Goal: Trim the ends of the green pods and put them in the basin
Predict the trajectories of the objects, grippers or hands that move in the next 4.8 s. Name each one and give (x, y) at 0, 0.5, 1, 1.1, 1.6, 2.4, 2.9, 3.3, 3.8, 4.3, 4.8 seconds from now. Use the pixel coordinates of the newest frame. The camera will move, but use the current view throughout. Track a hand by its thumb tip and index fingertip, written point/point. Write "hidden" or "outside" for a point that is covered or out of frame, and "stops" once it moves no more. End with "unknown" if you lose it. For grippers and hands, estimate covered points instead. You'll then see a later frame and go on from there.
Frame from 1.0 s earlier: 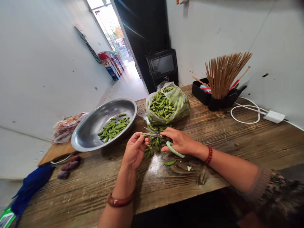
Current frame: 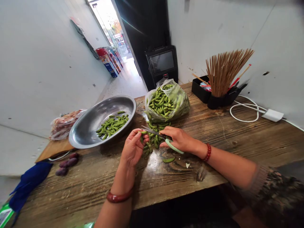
small bunch of green pods: (143, 135) (145, 144) (141, 140) (141, 138) (143, 140) (143, 140) (143, 135) (143, 135) (144, 138) (143, 140) (145, 140)
left hand: (142, 133)/(141, 131) (151, 143)/(147, 146) (150, 140)/(148, 139) (149, 138)/(146, 138) (151, 139)/(153, 137) (152, 139)/(154, 138) (148, 137)/(146, 135) (146, 136)/(142, 135) (151, 137)/(151, 135) (152, 138)/(152, 136) (155, 138)/(156, 138)

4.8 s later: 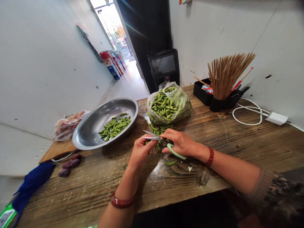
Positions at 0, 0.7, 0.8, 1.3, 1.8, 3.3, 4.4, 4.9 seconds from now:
small bunch of green pods: (148, 142) (147, 143) (147, 142) (152, 145) (145, 138) (143, 138) (144, 140) (145, 140)
left hand: (157, 140)/(158, 140) (151, 137)/(150, 138) (156, 140)/(155, 140) (158, 147)/(157, 147) (151, 137)/(149, 134) (149, 137)/(147, 137) (154, 139)/(154, 136) (154, 139)/(155, 137)
right hand: (164, 152)/(160, 139) (165, 143)/(164, 134) (165, 143)/(164, 134) (165, 144)/(164, 135) (164, 149)/(162, 135) (164, 147)/(163, 137) (164, 153)/(160, 137) (164, 153)/(161, 139)

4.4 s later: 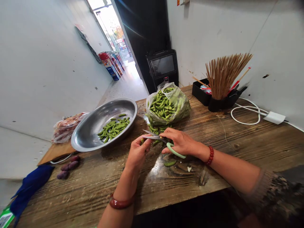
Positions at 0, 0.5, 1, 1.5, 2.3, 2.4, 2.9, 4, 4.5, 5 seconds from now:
left hand: (153, 140)/(153, 137) (153, 140)/(154, 138) (153, 140)/(153, 140) (151, 137)/(152, 139) (152, 140)/(150, 139) (152, 139)/(150, 137) (153, 138)/(153, 136) (153, 140)/(154, 139) (149, 137)/(147, 137) (146, 136)/(144, 137)
right hand: (164, 153)/(159, 138) (163, 154)/(160, 139) (164, 151)/(160, 140) (164, 144)/(162, 134) (164, 145)/(162, 134) (164, 146)/(161, 135) (164, 152)/(160, 137) (164, 150)/(162, 142) (164, 147)/(162, 137) (163, 154)/(160, 138)

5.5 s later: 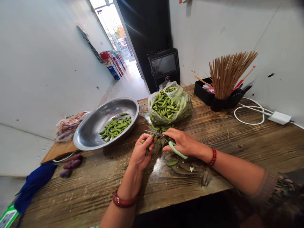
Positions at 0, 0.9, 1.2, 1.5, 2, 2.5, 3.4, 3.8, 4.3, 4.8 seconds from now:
small bunch of green pods: (147, 145) (148, 145) (153, 144) (150, 141) (147, 142) (146, 142) (148, 142) (147, 141) (146, 142) (142, 145)
left hand: (154, 137)/(151, 140) (154, 138)/(152, 138) (162, 145)/(160, 144) (158, 143)/(155, 142) (151, 137)/(153, 135) (154, 138)/(150, 139) (158, 140)/(156, 139) (158, 140)/(157, 138) (158, 140)/(156, 139) (147, 134)/(145, 135)
right hand: (164, 151)/(162, 138) (166, 144)/(166, 135) (166, 144)/(165, 135) (166, 144)/(165, 135) (165, 146)/(164, 135) (165, 147)/(163, 136) (166, 153)/(162, 138) (166, 150)/(162, 139) stops

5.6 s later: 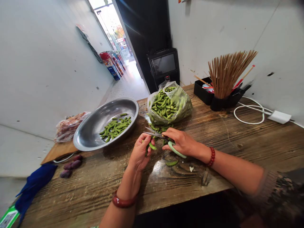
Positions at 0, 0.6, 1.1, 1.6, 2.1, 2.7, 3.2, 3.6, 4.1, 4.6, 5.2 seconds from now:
scissors with pale green handle: (165, 138) (165, 139) (169, 131) (170, 126) (171, 125) (179, 118) (180, 115) (179, 115) (180, 115) (181, 114) (180, 118)
small bunch of green pods: (150, 146) (148, 145) (110, 126) (114, 128) stops
handful of green pods: hidden hidden hidden hidden hidden (163, 101) (163, 101) (162, 99) (162, 103) (164, 102) (159, 133)
left hand: (152, 136)/(150, 140) (151, 135)/(148, 138) (120, 119)/(118, 121) (150, 131)/(150, 128) (173, 146)/(176, 139) (151, 118)/(152, 117) (171, 115)/(171, 102) (169, 115)/(172, 99) (168, 115)/(171, 102) (164, 106)/(165, 99) (159, 140)/(161, 131)
right hand: (164, 150)/(162, 138) (165, 149)/(163, 140) (166, 139)/(166, 132) (166, 134)/(166, 124) (167, 131)/(166, 123) (172, 124)/(171, 116) (173, 119)/(172, 114) (174, 119)/(172, 114) (173, 120)/(172, 114) (175, 118)/(173, 112) (173, 122)/(172, 115)

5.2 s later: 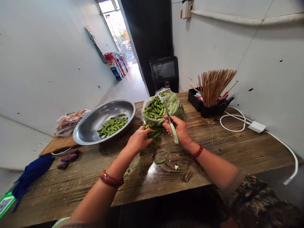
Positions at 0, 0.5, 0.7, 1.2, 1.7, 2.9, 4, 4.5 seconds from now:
scissors with pale green handle: (170, 122) (170, 120) (170, 119) (171, 119) (167, 121) (166, 126) (179, 144) (170, 130)
handful of green pods: (151, 134) (146, 139) stops
handful of green pods: (154, 109) (154, 109) (154, 109) (156, 106) (155, 107) (150, 134) stops
single curved green pod: (160, 161) (160, 161) (160, 161) (160, 161) (160, 161) (160, 161) (166, 142) (168, 148)
left hand: (151, 140)/(154, 132) (154, 109)/(158, 108) (157, 114)/(156, 106) (159, 113)/(157, 101) (158, 111)/(158, 105) (136, 153)/(139, 146) (167, 157)/(174, 152) (159, 151)/(161, 148)
right hand: (163, 125)/(163, 118) (164, 123)/(164, 118) (164, 122)/(164, 117) (164, 122)/(164, 117) (162, 125)/(161, 120) (160, 131)/(160, 124) (171, 149)/(170, 136) (162, 136)/(163, 125)

